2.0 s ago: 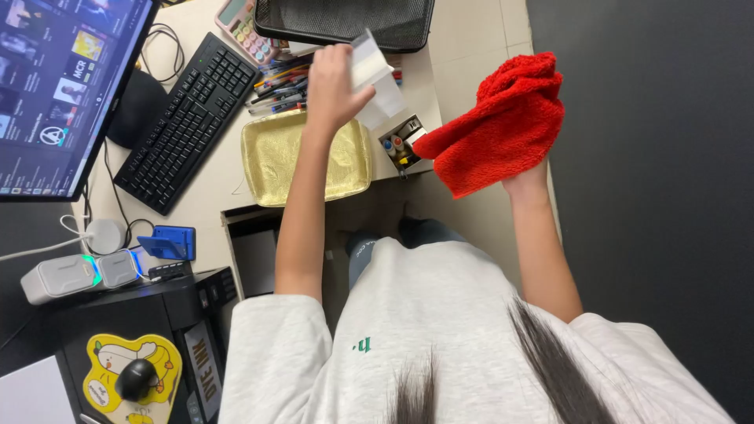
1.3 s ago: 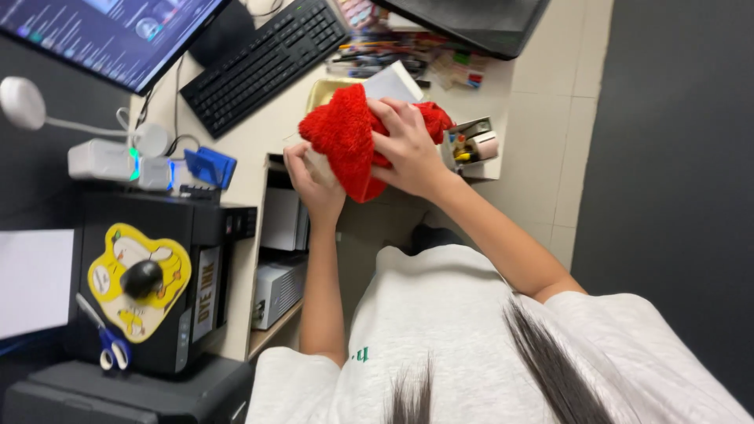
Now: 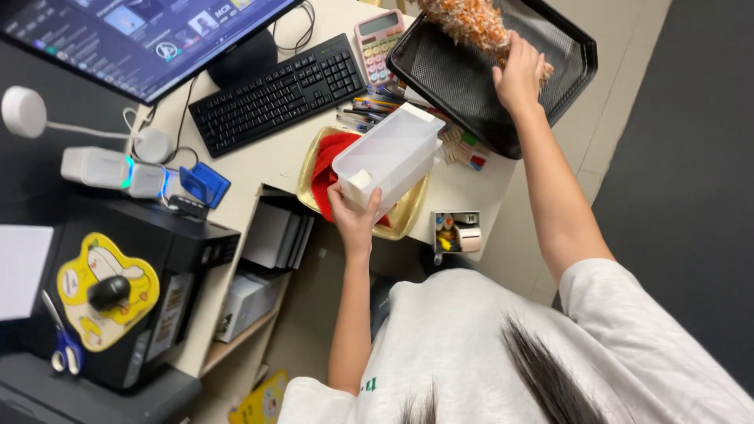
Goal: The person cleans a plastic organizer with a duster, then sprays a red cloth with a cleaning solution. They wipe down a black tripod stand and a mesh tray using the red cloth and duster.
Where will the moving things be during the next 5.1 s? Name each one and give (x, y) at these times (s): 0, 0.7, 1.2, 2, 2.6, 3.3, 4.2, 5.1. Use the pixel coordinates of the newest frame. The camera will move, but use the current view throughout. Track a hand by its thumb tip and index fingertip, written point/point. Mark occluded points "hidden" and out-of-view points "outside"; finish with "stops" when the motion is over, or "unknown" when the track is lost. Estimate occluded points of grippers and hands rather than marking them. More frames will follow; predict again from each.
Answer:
translucent plastic organizer: (389, 158) (322, 220) (357, 350) (354, 395) (349, 418) (347, 414) (335, 405) outside
orange and white fluffy duster: (474, 24) (313, 247) (363, 309) (423, 395) (417, 374) (430, 355) (397, 341) (410, 318)
left hand: (379, 190)/(352, 183) (328, 274)/(306, 280) (349, 390)/(356, 374) outside/(335, 412) outside outside outside/(351, 413) outside
right hand: (497, 67)/(515, 31) (428, 252)/(422, 233) (438, 335)/(438, 325) (487, 359)/(492, 353) (497, 350)/(483, 339) (512, 341)/(503, 331) (491, 346)/(480, 334) (490, 332)/(481, 322)

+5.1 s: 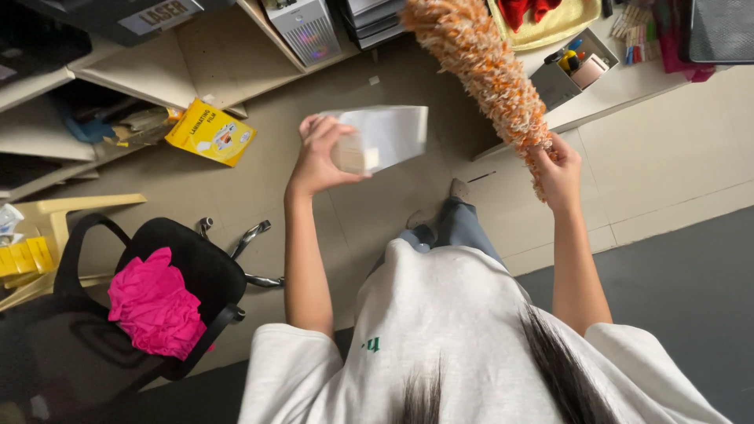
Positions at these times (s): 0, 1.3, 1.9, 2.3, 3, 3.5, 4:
translucent plastic organizer: (377, 138) (400, 131) (346, 134) (342, 131) (338, 133) (349, 135) (346, 136)
orange and white fluffy duster: (489, 73) (433, 69) (460, 84) (463, 126) (480, 94) (464, 124) (466, 103)
left hand: (366, 179)/(353, 134) (364, 174)/(346, 86) (332, 157)/(330, 110) (342, 165)/(336, 87) (344, 160)/(332, 102) (360, 155)/(347, 102) (331, 123)/(320, 97)
right hand: (533, 144)/(529, 136) (429, 150)/(436, 111) (532, 159)/(530, 118) (555, 143)/(537, 124) (563, 134)/(562, 110) (556, 142)/(541, 119) (543, 147)/(538, 121)

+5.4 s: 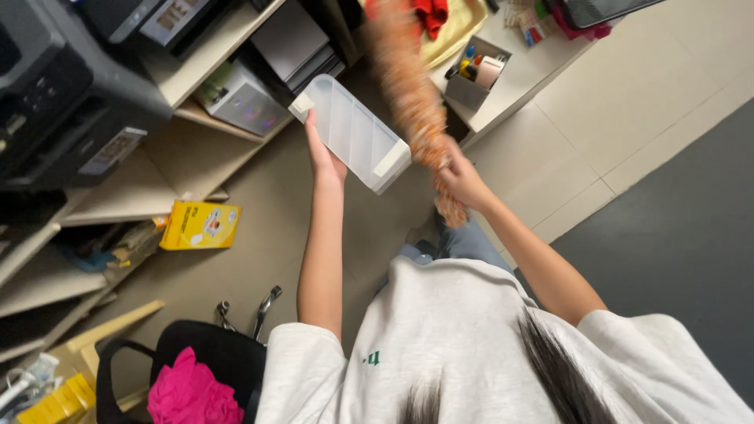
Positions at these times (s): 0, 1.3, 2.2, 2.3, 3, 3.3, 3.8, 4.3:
translucent plastic organizer: (351, 133) (344, 14) outside outside outside outside outside outside
orange and white fluffy duster: (412, 100) outside outside stops
left hand: (308, 113)/(328, 106) (316, 29)/(319, 42) outside outside outside outside outside outside
right hand: (438, 173)/(431, 142) outside outside outside outside outside outside outside

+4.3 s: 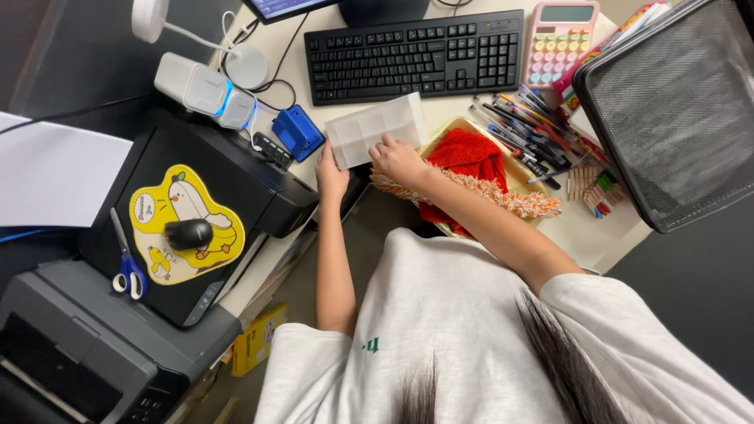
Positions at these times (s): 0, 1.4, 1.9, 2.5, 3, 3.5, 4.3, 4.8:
left hand: (348, 164)/(330, 136) (494, 141)/(499, 132) (488, 138)/(491, 131) (468, 131)/(470, 124) (452, 149)/(459, 136) (486, 170)/(495, 162) (528, 226)/(534, 216) (521, 294)/(526, 285)
right hand: (381, 162)/(380, 154) (531, 128)/(529, 120) (522, 123)/(521, 119) (481, 130)/(480, 128) (490, 143)/(492, 126) (515, 186)/(523, 170) (611, 267)/(612, 255) (607, 342)/(612, 327)

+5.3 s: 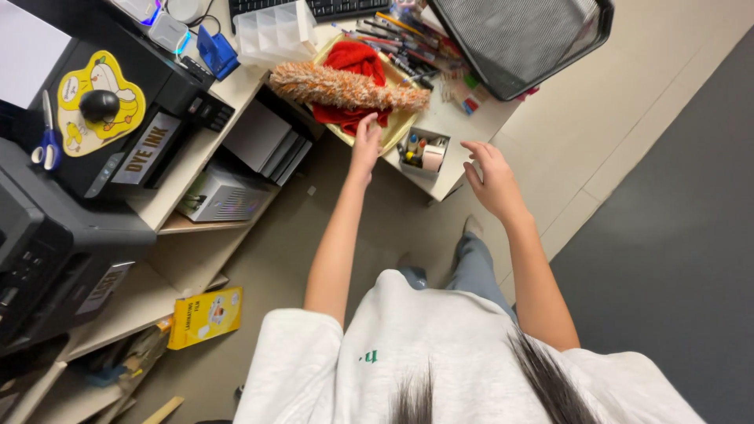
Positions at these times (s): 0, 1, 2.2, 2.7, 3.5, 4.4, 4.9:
red cloth: (352, 73) (352, 73) (352, 73) (352, 73) (345, 87) (358, 103) (319, 260)
orange and white fluffy duster: (345, 88) (384, 57) (517, 11) (461, 34) (392, 31) (411, 45) (411, 45)
left hand: (380, 128)/(377, 115) (398, 91)/(390, 98) (464, 80)/(455, 81) (456, 91)/(448, 88) (382, 109)/(379, 107) (349, 124)/(299, 129) (289, 285)/(270, 288)
right hand: (466, 167)/(463, 144) (494, 70)/(476, 70) (600, 41)/(588, 8) (535, 64)/(503, 37) (433, 108)/(415, 82) (370, 120)/(351, 88) (348, 251)/(303, 243)

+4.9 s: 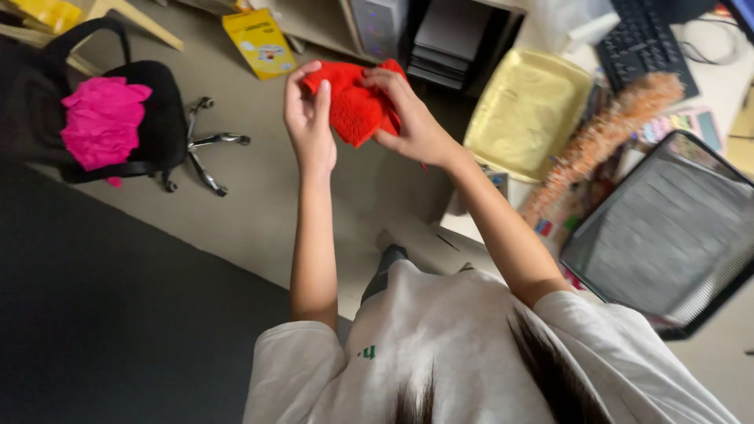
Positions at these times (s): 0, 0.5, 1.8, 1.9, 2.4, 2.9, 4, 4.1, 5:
red cloth: (357, 101) (287, 124) outside outside outside outside outside (225, 5) (339, 188)
clear spray bottle with black nozzle: hidden hidden outside outside outside outside (165, 0) (169, 19) (276, 245)
left hand: (324, 85)/(315, 66) (237, 93)/(238, 83) outside outside outside outside outside outside (347, 169)/(350, 176)
right hand: (373, 130)/(368, 81) (293, 72)/(292, 76) outside outside outside outside (190, 8)/(189, 2) (197, 28)/(196, 21) (308, 236)/(311, 226)

